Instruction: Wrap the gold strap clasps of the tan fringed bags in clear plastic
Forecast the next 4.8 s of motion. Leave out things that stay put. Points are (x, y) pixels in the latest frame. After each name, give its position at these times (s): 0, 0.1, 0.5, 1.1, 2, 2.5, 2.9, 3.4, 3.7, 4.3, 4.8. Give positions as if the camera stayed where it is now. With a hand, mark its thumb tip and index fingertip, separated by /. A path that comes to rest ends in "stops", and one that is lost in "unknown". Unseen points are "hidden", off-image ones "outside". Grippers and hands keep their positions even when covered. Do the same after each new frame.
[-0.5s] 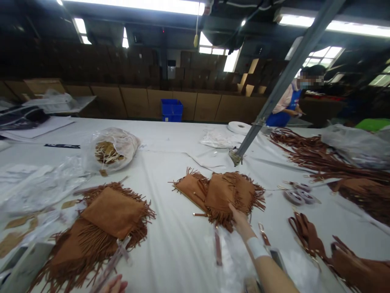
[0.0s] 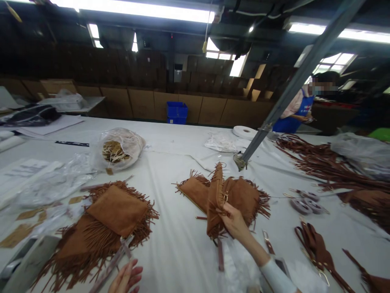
tan fringed bag: (216, 203) (206, 220) outside outside outside outside outside outside outside stops
left hand: (130, 261)/(135, 260) (131, 259)/(139, 256) (141, 282)/(133, 268) outside/(128, 285) outside/(209, 282) outside outside outside outside outside outside
right hand: (218, 208)/(218, 211) (210, 233)/(211, 242) outside unknown

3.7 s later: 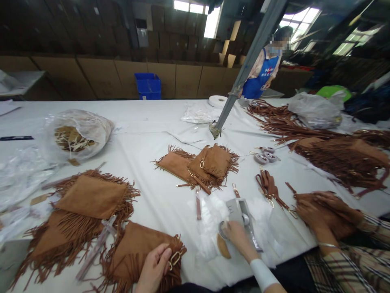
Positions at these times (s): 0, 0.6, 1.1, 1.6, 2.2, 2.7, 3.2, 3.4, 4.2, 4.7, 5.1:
tan fringed bag: (140, 254) (140, 254) (139, 254) (140, 249) (139, 249) (138, 254) (138, 254) (138, 254) (136, 256) (132, 257) (130, 257)
long clear plastic sleeve: hidden hidden hidden hidden hidden hidden (208, 225) (208, 224) (197, 219) (178, 234) (175, 241)
left hand: (172, 248)/(173, 257) (171, 248)/(172, 256) (169, 247)/(171, 255) (168, 246)/(170, 254) (169, 247)/(172, 254) (169, 248)/(171, 255) (168, 247)/(171, 254) (170, 246)/(172, 252) (171, 240)/(177, 248) (171, 238)/(176, 242) (166, 228)/(170, 233)
right hand: (229, 227)/(228, 230) (201, 243)/(203, 247) (196, 208)/(197, 213) (197, 209)/(194, 211) (204, 229)/(209, 231) (211, 230)/(215, 227) (213, 220)/(215, 223) (212, 221)/(215, 224) (198, 220)/(198, 218) (181, 244)/(180, 218) unknown

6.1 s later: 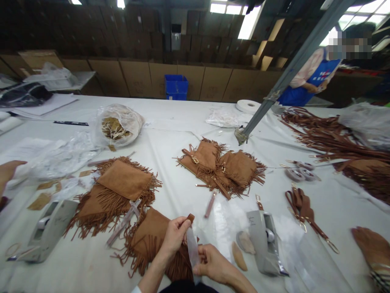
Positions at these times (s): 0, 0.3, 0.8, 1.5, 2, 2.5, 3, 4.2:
long clear plastic sleeve: (193, 247) (192, 245) (195, 249) (208, 225) (208, 223) (226, 214) (221, 210) (214, 212)
left hand: (192, 219)/(191, 227) (190, 216)/(190, 224) (192, 218)/(193, 224) (198, 235)/(198, 247) (200, 233)/(193, 213) unknown
right hand: (197, 273)/(198, 267) (193, 270)/(200, 267) (193, 259)/(196, 263) (211, 217)/(212, 219) (206, 220)/(205, 225) (217, 211)/(218, 216) (216, 207)/(216, 206) (204, 222)/(204, 223)

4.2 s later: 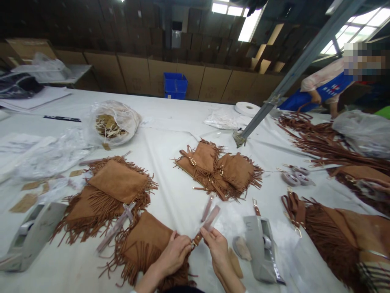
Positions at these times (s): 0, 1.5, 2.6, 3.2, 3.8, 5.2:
tan fringed bag: (149, 246) (149, 263) (155, 264) stops
long clear plastic sleeve: (211, 219) (202, 217) (203, 222) (211, 217) (215, 223) (212, 227)
left hand: (189, 244)/(191, 252) (188, 239)/(190, 243) (186, 238)/(184, 246) (192, 239)/(193, 245) (189, 236)/(189, 246) (200, 252)/(200, 260)
right hand: (201, 230)/(201, 230) (187, 240)/(184, 236) (194, 238)/(194, 238) (195, 237)/(195, 235) (197, 233)/(195, 246) (199, 237)/(199, 249)

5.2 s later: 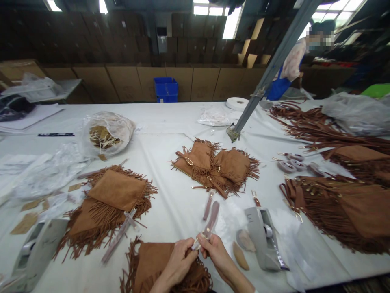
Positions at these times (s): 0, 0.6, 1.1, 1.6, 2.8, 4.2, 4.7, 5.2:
long clear plastic sleeve: (211, 221) (209, 225) (205, 236) (206, 237) (209, 237) (199, 221) (191, 223) (195, 218)
piece of clear tape: hidden hidden hidden (283, 266) (206, 254) (196, 243) (188, 242) (191, 241)
left hand: (200, 246)/(202, 255) (197, 246)/(197, 252) (197, 251)/(196, 257) (199, 254)/(196, 259) (198, 255)/(199, 259) (196, 248)/(197, 255) (187, 242)/(188, 252) (187, 244)/(188, 253)
right hand: (199, 232)/(200, 245) (198, 233)/(197, 245) (285, 250)/(279, 255) (291, 266)/(285, 267) (212, 252)/(210, 261) (197, 247)/(200, 240) (206, 235)/(204, 239) (189, 243)/(191, 239)

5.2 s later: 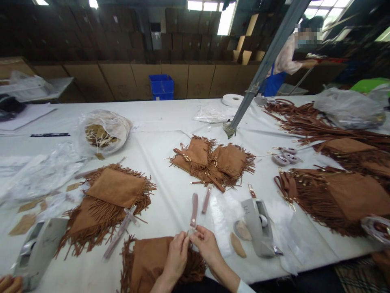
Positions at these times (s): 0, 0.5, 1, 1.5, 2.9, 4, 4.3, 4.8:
tan fringed bag: (155, 260) (156, 260) (155, 261) (156, 261) (156, 250) (153, 261) stops
long clear plastic sleeve: (194, 212) (193, 212) (170, 210) (151, 215) (168, 226) (166, 229) (166, 229) (168, 225)
piece of clear tape: (191, 233) (188, 232) (180, 228) (159, 232) hidden hidden hidden hidden
small clear plastic sleeve: hidden hidden hidden hidden hidden (196, 233) (190, 240) (188, 250)
left hand: (187, 236)/(188, 244) (187, 234)/(190, 240) (181, 229)/(183, 233) (162, 232)/(166, 235) (183, 231)/(184, 243) (180, 232)/(184, 239) (182, 229)/(186, 236) (186, 235)/(184, 242)
right hand: (190, 235)/(191, 232) (189, 233)/(188, 227) (195, 229)/(192, 226) (184, 241)/(182, 243) unknown

